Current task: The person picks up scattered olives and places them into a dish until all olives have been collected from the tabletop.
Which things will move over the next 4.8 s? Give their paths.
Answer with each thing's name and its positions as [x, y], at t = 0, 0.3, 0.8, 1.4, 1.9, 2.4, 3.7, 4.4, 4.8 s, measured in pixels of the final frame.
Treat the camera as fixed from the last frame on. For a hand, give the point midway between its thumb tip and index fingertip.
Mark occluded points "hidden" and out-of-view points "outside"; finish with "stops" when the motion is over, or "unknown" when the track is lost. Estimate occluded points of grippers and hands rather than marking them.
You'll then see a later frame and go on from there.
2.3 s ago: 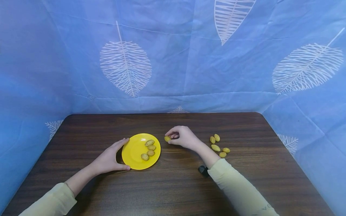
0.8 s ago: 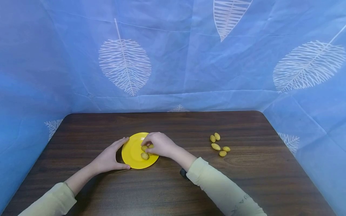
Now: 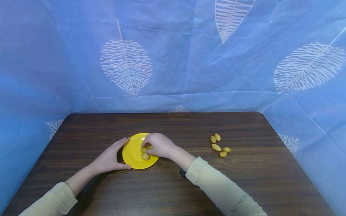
yellow-green olive: [218, 137] [218, 137] [218, 137] [218, 137] [218, 137] [218, 137] [217, 137] [216, 134] [207, 133]
right hand: [147, 150] [149, 147] [160, 139] [181, 131] [200, 128] [214, 128] [220, 137] [220, 134] [210, 133]

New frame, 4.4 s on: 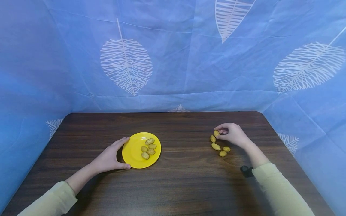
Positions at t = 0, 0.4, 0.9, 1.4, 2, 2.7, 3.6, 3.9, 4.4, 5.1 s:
yellow-green olive: [216, 134] [207, 133] [193, 131] [176, 135] [155, 141] [140, 151] [139, 157] stops
right hand: [219, 134] [210, 132] [196, 132] [179, 135] [158, 141] [142, 152] [141, 159] [141, 159] [149, 150] [173, 135]

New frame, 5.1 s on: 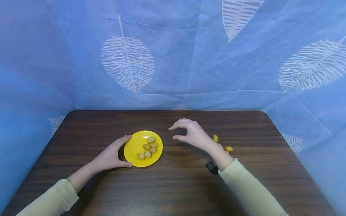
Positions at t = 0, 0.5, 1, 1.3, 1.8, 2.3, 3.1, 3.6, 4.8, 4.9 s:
yellow-green olive: [215, 138] [215, 138] [215, 138] [215, 138] [215, 138] [215, 138] [215, 138] [212, 136] [184, 134] [182, 135]
right hand: [175, 134] [195, 128] [210, 127] [217, 127] [220, 131] [219, 135] [218, 137] [215, 135] [187, 134] [185, 134]

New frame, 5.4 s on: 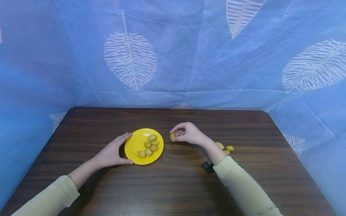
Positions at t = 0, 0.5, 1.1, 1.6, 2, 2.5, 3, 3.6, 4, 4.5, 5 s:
yellow-green olive: [173, 137] [160, 140] [145, 144] [141, 146] [139, 148] stops
right hand: [176, 137] [163, 139] [148, 144] [144, 146] [144, 147] [147, 145] [159, 141] [177, 137] [191, 135] [208, 136] [218, 141]

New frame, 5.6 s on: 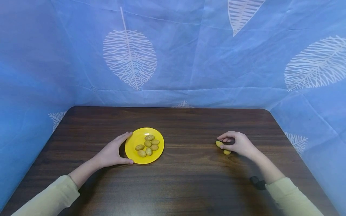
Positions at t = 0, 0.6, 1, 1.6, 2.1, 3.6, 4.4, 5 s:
yellow-green olive: [220, 145] [220, 144] [218, 144] [207, 141] [193, 138] [151, 136] [139, 140] [140, 141]
right hand: [222, 143] [222, 144] [221, 144] [211, 141] [197, 138] [154, 136] [141, 141] [142, 142]

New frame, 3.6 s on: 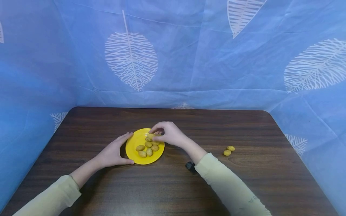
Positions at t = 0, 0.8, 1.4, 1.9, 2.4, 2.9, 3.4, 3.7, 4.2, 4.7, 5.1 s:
yellow-green olive: [151, 136] [139, 141] stops
right hand: [155, 136] [142, 141] [143, 142] [143, 141] [147, 140] [156, 139] [170, 138] [180, 137] [201, 138] [220, 142] [227, 147]

